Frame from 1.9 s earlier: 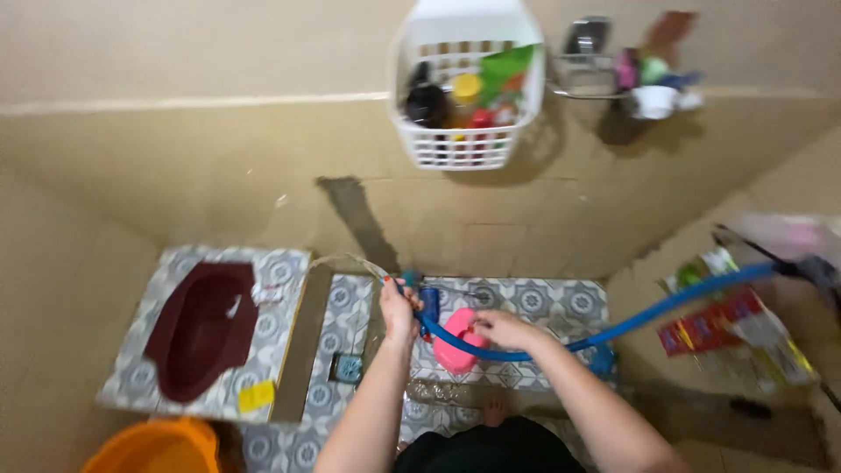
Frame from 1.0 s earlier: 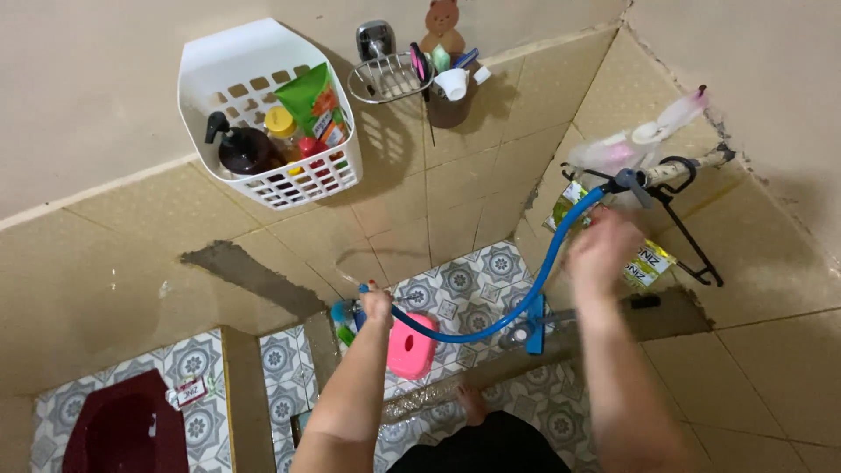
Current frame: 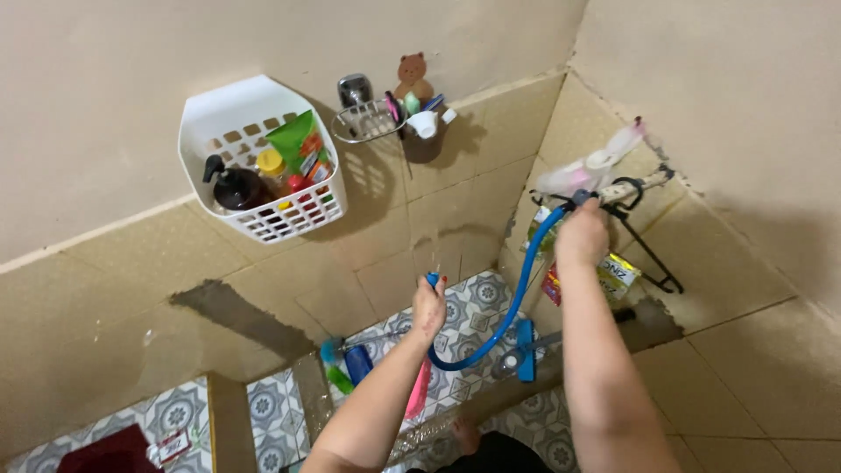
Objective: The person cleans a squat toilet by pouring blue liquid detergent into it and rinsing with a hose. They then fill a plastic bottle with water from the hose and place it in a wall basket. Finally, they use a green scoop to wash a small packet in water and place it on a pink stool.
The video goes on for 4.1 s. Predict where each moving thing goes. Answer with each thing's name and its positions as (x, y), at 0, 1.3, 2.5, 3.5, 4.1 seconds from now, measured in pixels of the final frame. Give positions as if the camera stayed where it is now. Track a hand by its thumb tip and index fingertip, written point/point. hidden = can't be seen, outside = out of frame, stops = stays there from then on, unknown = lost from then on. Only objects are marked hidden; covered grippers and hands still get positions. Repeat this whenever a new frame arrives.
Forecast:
blue water hose: (510, 315) (519, 268) (417, 373) stops
gray tap handle: (582, 198) (606, 207) hidden hidden hidden
left hand: (444, 275)/(434, 284) (369, 283)/(345, 277) outside (314, 463)/(312, 446) (276, 388)/(270, 369)
right hand: (582, 209)/(588, 209) (440, 313)/(431, 304) (423, 453)/(423, 454) (306, 456)/(310, 459) (355, 344)/(343, 332)

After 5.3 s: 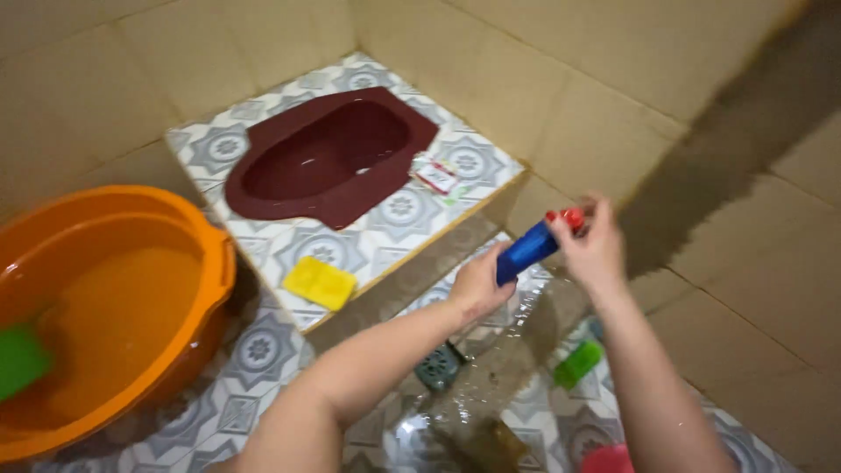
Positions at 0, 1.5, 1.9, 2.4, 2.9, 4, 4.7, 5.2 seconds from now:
blue detergent bottle: (528, 250) (316, 141) (334, 151) (311, 166) (364, 121) (355, 171) (339, 142) (390, 154)
red bottle cap: (573, 219) (384, 214) (384, 214) (384, 214) (384, 214) (384, 214) (384, 214) hidden
left hand: (515, 283)/(512, 244) (294, 153)/(292, 144) (270, 208)/(263, 196) (261, 206)/(249, 189) (262, 209)/(252, 191) (242, 209)/(224, 187) (248, 207)/(239, 188) (274, 234)/(259, 219)
right hand: (554, 219)/(582, 201) (306, 176)/(320, 148) (332, 161)/(334, 126) (316, 164)/(308, 143) (365, 126)/(369, 107) (335, 163)/(336, 144) (311, 141)/(336, 140) (364, 167)/(385, 159)

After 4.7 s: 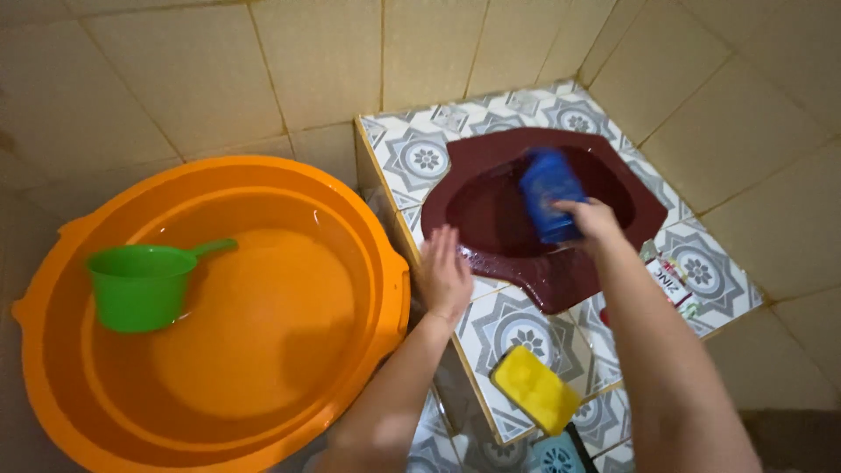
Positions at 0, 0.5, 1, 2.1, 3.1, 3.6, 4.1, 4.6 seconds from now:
blue detergent bottle: (552, 196) (611, 229) (569, 263) (735, 348) outside hidden hidden hidden
red bottle cap: (605, 317) hidden hidden outside outside hidden hidden hidden
left hand: (462, 256)/(456, 228) (480, 295)/(464, 269) (559, 296)/(526, 265) (703, 360)/(696, 316) outside unknown
right hand: (550, 200)/(566, 201) (606, 254)/(622, 247) (603, 309)/(598, 289) outside outside unknown

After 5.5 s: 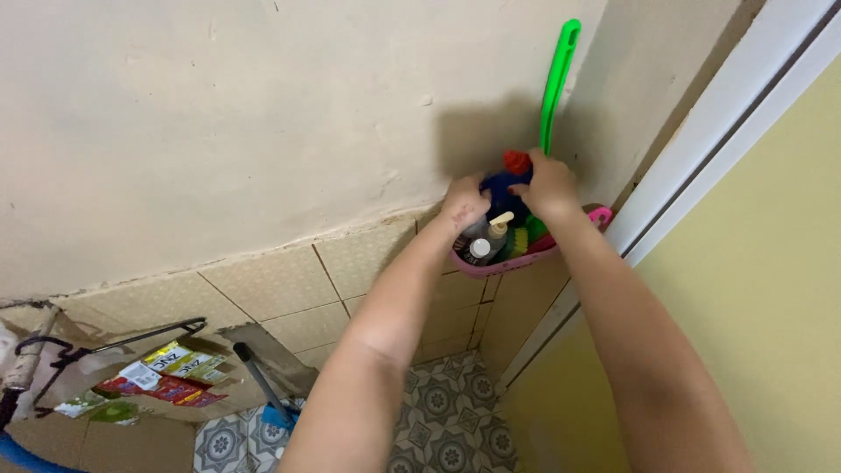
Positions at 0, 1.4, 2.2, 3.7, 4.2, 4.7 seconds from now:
clear plastic bottle with white cap: hidden hidden (257, 449) outside outside outside
left hand: (492, 188)/(489, 182) (261, 365)/(245, 348) (232, 471)/(210, 460) outside outside outside
right hand: (514, 187)/(527, 159) (294, 349)/(279, 340) (260, 442)/(237, 432) outside outside outside

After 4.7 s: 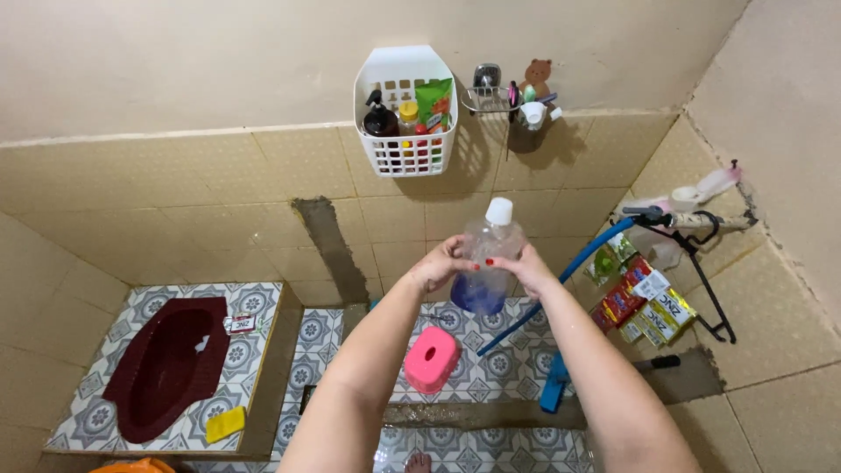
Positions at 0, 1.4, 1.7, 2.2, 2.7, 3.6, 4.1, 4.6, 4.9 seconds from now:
clear plastic bottle with white cap: (488, 259) (495, 261) (509, 217) (461, 239) (467, 228) (442, 220) (427, 225) (403, 230) (426, 225)
left hand: (484, 269)/(478, 236) (491, 249)/(489, 229) (449, 221)/(448, 211) (400, 205)/(404, 201) (405, 207)/(410, 205) (393, 218)/(389, 211) (368, 221)/(373, 221) (346, 224)/(355, 228) (373, 218)/(378, 220)
right hand: (485, 259)/(497, 233) (512, 231)/(543, 193) (549, 195)/(590, 200) (493, 204)/(529, 202) (493, 195)/(531, 195) (470, 199)/(512, 202) (452, 205)/(492, 208) (424, 208)/(467, 210) (442, 203)/(482, 204)

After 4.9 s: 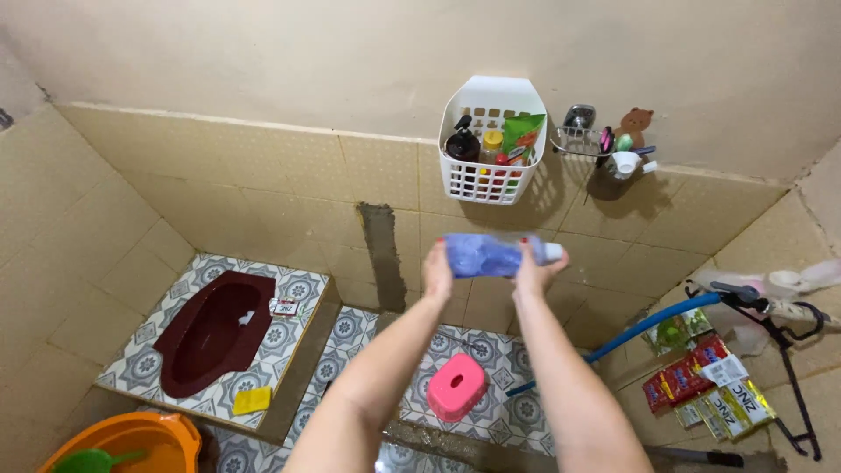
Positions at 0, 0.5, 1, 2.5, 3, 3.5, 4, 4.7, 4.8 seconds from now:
clear plastic bottle with white cap: (495, 256) (494, 254) (517, 259) (529, 472) outside outside outside outside outside
left hand: (444, 238)/(445, 240) (441, 231)/(446, 240) (468, 234)/(470, 247) (547, 461)/(534, 471) outside (486, 472)/(479, 469) outside outside outside
right hand: (517, 237)/(558, 246) (521, 238)/(561, 249) (547, 240)/(587, 248) (530, 437)/(544, 460) outside (484, 457)/outside outside outside outside

